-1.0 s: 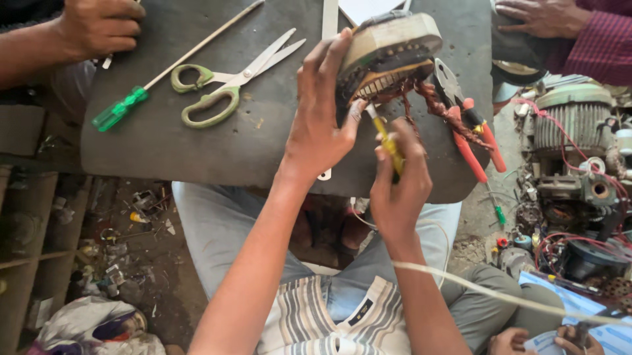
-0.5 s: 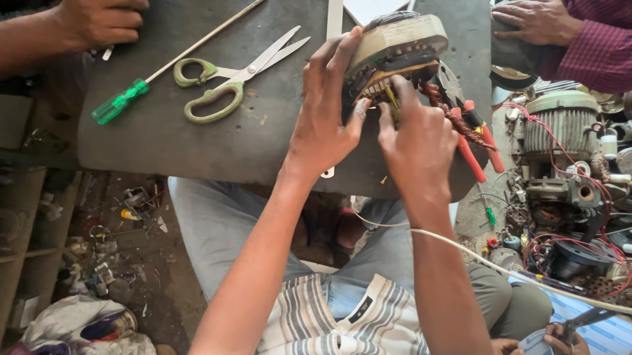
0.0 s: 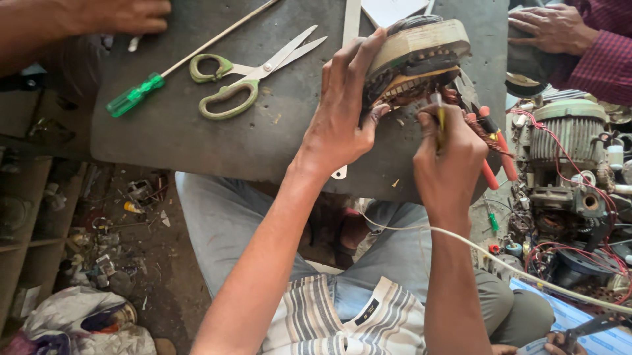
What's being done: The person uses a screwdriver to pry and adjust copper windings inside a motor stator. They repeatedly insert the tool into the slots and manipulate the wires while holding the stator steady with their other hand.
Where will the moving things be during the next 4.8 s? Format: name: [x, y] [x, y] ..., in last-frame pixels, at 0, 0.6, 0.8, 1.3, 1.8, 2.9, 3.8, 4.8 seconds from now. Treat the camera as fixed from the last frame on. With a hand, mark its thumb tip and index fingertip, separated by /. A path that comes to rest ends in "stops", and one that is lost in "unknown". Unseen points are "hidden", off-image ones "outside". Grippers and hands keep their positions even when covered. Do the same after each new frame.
small yellow-handled screwdriver: [440, 120] [488, 156] [502, 157] [428, 192] [415, 115] [448, 215] [422, 139] [411, 144]
right hand: [427, 115]/[429, 112] [459, 132]/[464, 131] [470, 137]/[470, 137] [413, 153]/[432, 146] [420, 120]/[427, 97] [436, 177]/[446, 175] [415, 138]/[427, 115] [406, 148]/[413, 131]

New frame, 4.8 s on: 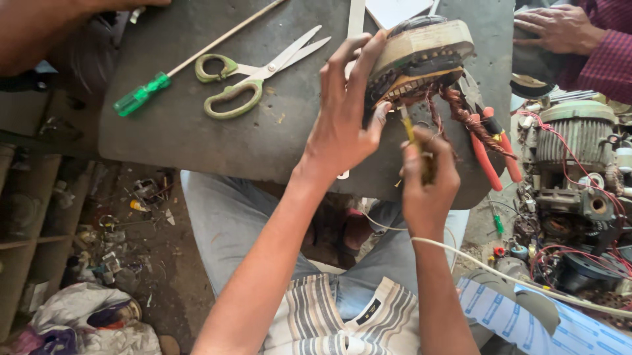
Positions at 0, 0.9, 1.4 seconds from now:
small yellow-handled screwdriver: [415, 144] [397, 173] [391, 174]
motor stator with copper windings: [421, 59] [386, 62] [380, 61]
left hand: [383, 108]/[376, 41] [401, 106]/[399, 87] [397, 102]/[402, 90]
right hand: [410, 149]/[417, 132] [388, 162]/[395, 154] [383, 165]/[390, 155]

